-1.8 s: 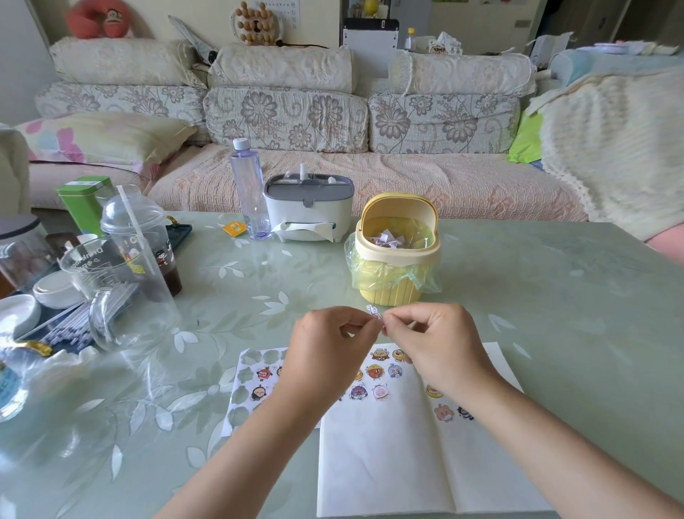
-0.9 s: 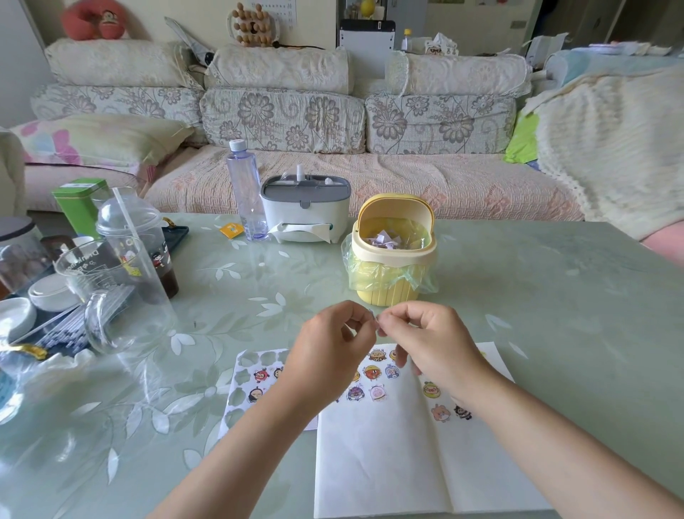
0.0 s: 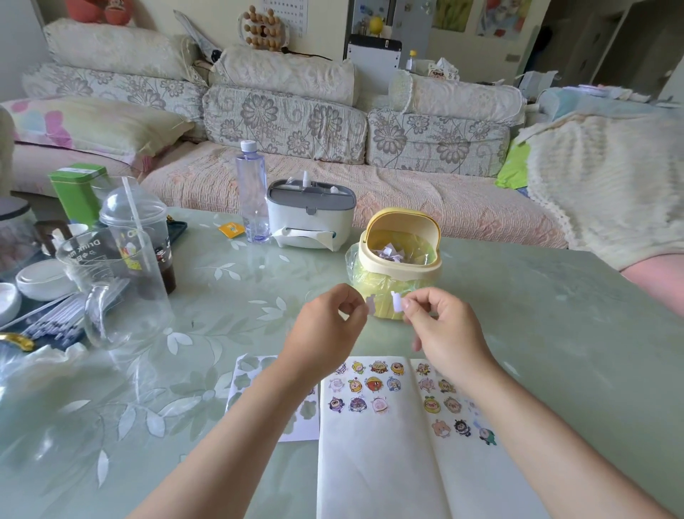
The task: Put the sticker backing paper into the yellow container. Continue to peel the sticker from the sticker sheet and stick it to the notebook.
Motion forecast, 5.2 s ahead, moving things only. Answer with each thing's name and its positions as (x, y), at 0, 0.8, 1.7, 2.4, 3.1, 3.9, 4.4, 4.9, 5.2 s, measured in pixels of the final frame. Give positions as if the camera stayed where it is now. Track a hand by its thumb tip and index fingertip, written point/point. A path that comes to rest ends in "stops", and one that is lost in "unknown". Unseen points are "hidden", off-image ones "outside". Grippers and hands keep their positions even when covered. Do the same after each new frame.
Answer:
pale pink and white cartoon sticker: (370, 305) (359, 295) (393, 318) (412, 358) (401, 408) stops
left hand: (363, 304)/(362, 315) (360, 297)/(358, 307) (392, 324)/(392, 337) (381, 362)/(386, 357) (396, 418)/(393, 371) (387, 431)/(393, 405) (389, 437)/(391, 411) (391, 429)/(390, 398) (385, 428)/(388, 399)
right hand: (405, 299)/(402, 309) (368, 312)/(365, 292) (397, 329)/(393, 329) (408, 352)/(415, 364) (397, 402)/(407, 410) (427, 440)/(410, 422) (434, 450)/(416, 426) (428, 444)/(409, 419) (423, 437)/(400, 404)

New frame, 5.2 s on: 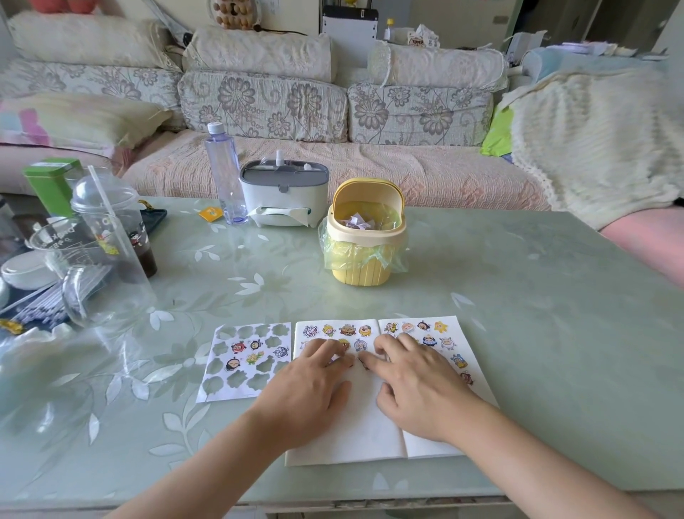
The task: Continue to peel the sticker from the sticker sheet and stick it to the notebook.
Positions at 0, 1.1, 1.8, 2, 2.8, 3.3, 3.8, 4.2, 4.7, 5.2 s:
white sticker sheet with cut-out holes: (246, 361) (246, 361) (259, 360) (250, 363) (249, 367) (275, 330) (271, 330) (265, 325) (250, 312) (251, 344)
purple cartoon sticker: (281, 351) (281, 351) (280, 352) (274, 352) (262, 325) (273, 304) (269, 299) (273, 306) (265, 319) (279, 332)
black-haired cartoon sticker: (233, 364) (233, 364) (232, 365) (226, 368) (251, 380) hidden hidden hidden hidden hidden
left hand: (348, 379)/(355, 356) (352, 372)/(358, 351) (262, 372)/(260, 325) (254, 367)/(251, 335) (238, 315)/(245, 305) (249, 309)/(257, 320) (260, 305)/(268, 308) (259, 308)/(266, 315) (248, 309)/(251, 328) (247, 321)/(238, 319)
right hand: (384, 385)/(366, 360) (384, 380)/(371, 372) (275, 349)/(272, 322) (273, 342)/(283, 315) (256, 316)/(251, 314) (280, 298)/(270, 286) (261, 300)/(264, 303) (272, 303)/(270, 308) (269, 312)/(275, 323) (275, 336)/(268, 335)

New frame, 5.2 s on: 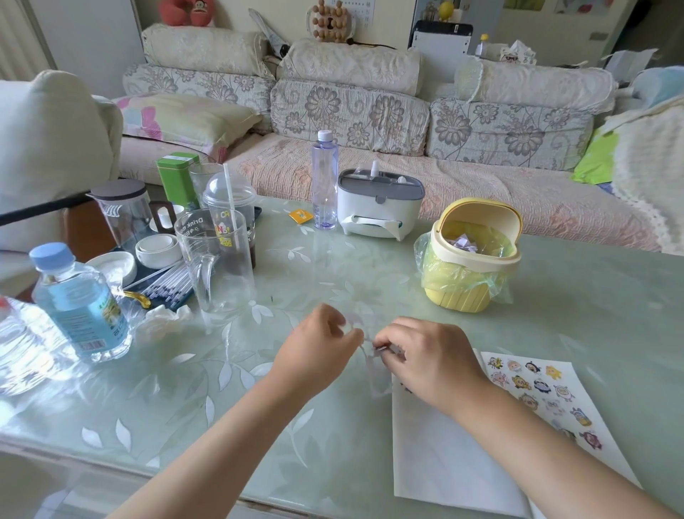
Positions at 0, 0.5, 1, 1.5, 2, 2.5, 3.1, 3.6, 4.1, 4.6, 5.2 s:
white sticker sheet with cut-out holes: (371, 358) (371, 375) (377, 373) (417, 380) stops
purple cartoon sticker: (382, 348) (368, 374) (403, 358) (468, 355) (483, 321) (484, 307) (488, 317) (492, 315) (488, 312) (483, 310) (480, 313)
left hand: (355, 331)/(345, 328) (364, 369)/(375, 372) (348, 357)/(357, 337) (461, 348)/(452, 354) (483, 319)/(479, 323) (482, 305)/(482, 312) (488, 318)/(485, 325) (485, 313)/(490, 321) (484, 311)/(488, 320) (482, 312)/(485, 321) (479, 314)/(481, 324)
right hand: (384, 352)/(378, 350) (378, 384)/(376, 379) (410, 361)/(403, 356) (462, 357)/(457, 348) (491, 322)/(486, 329) (496, 315)/(489, 319) (495, 320)/(494, 328) (496, 320)/(494, 321) (495, 309)/(492, 317) (494, 310)/(489, 322) (495, 311)/(487, 323)

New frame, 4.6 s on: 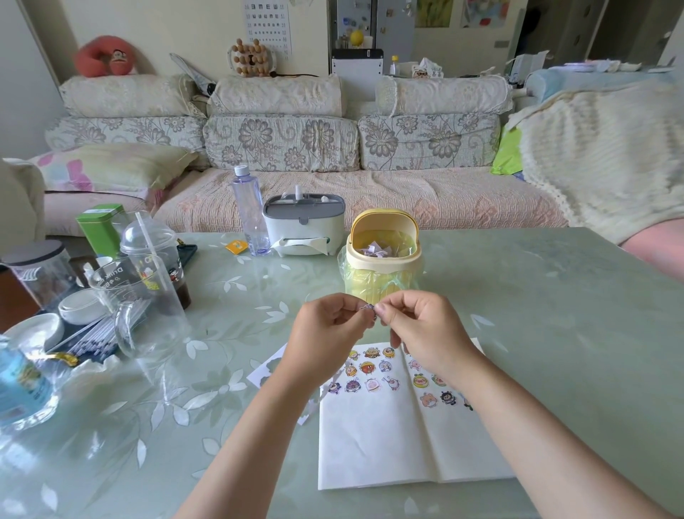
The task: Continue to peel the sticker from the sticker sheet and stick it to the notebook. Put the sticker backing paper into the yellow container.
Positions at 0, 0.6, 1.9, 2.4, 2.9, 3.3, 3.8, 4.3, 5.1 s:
white sticker sheet with cut-out holes: (271, 371) (271, 371) (271, 371) (271, 371) (271, 371) (271, 371) (271, 371) (271, 371) (302, 377)
purple cartoon sticker: (370, 308) (367, 311) (379, 309) (376, 314) (369, 316) (340, 303) (325, 295) (354, 319) (345, 376)
small white sticker backing paper: hidden hidden hidden hidden (378, 313) (371, 252) hidden hidden hidden
left hand: (368, 310)/(371, 317) (366, 312)/(368, 320) (373, 310)/(380, 311) (368, 311)/(377, 320) (361, 313)/(364, 325) (326, 304)/(331, 311) (312, 296)/(318, 303) (349, 324)/(349, 324) (313, 369)/(329, 362)
right hand: (380, 306)/(376, 317) (379, 307)/(373, 318) (382, 303)/(377, 314) (382, 304)/(377, 316) (383, 307)/(378, 313) (378, 252)/(374, 260) (354, 250)/(350, 252) (355, 314)/(357, 330) (346, 369)/(354, 379)

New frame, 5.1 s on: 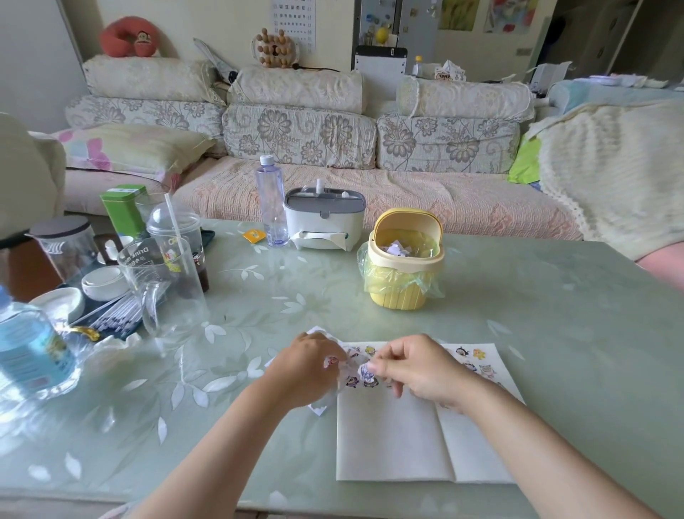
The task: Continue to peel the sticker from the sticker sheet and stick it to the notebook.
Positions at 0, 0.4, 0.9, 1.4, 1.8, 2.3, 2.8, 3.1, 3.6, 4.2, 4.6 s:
white sticker sheet with cut-out holes: (326, 369) (278, 366) (278, 366) (278, 366) (278, 366) (278, 366) (278, 366) (278, 366) (278, 366) (279, 363) (273, 356)
purple cartoon sticker: (367, 371) (353, 401) (355, 400) (358, 396) hidden hidden hidden (355, 399) stops
left hand: (332, 362)/(348, 356) (330, 364)/(344, 351) (354, 403)/(358, 365) (349, 413)/(358, 394) (351, 431)/(354, 401) (350, 433)/(350, 404) (352, 437)/(358, 400) (352, 438)/(356, 399) (307, 377)/(318, 366) (288, 373)/(284, 349) (281, 358)/(256, 335)
right hand: (368, 365)/(376, 375) (350, 393)/(360, 402) (353, 394)/(360, 394) (369, 429)/(366, 428) (369, 433)/(362, 410) (363, 440)/(361, 413) (357, 436)/(354, 394) (365, 445)/(365, 427) (342, 371)/(331, 359) (301, 373)/(290, 351) (293, 361)/(291, 350)

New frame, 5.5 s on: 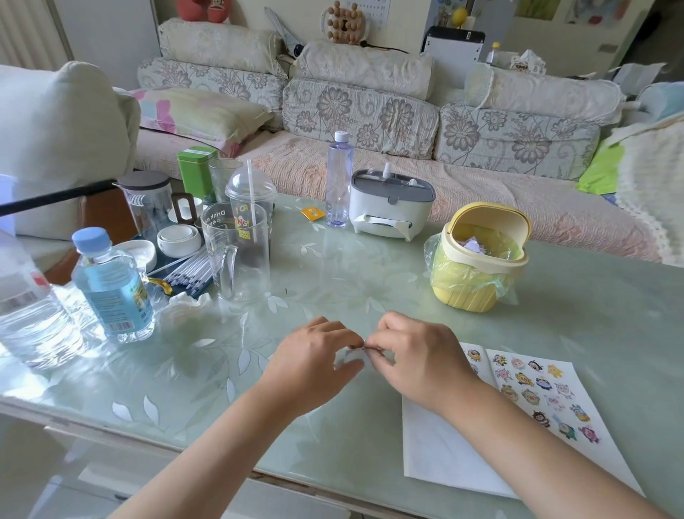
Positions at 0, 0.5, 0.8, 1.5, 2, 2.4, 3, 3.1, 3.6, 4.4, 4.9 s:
white sticker sheet with cut-out holes: (358, 354) (358, 358) (361, 357) (361, 367) (366, 368) (349, 356) stops
black-haired cartoon sticker: hidden (367, 345) (368, 347) (364, 347) (381, 358) (414, 339) (441, 333) (447, 332) (446, 334) (441, 327) (444, 325)
left hand: (362, 360)/(363, 349) (350, 363)/(361, 355) (355, 353)/(368, 347) (355, 358)/(371, 356) (353, 346)/(366, 335) (409, 333)/(412, 333) (439, 327)/(444, 329) (444, 328)/(447, 327) (441, 334)/(443, 339) (437, 330)/(439, 333) (439, 324)/(439, 330)
right hand: (370, 348)/(371, 353) (370, 361)/(378, 371) (373, 365)/(371, 367) (379, 363)/(376, 368) (392, 357)/(386, 357) (421, 342)/(415, 333) (450, 327)/(448, 332) (450, 328)/(449, 333) (452, 330)/(452, 339) (444, 327)/(445, 330) (449, 321)/(441, 332)

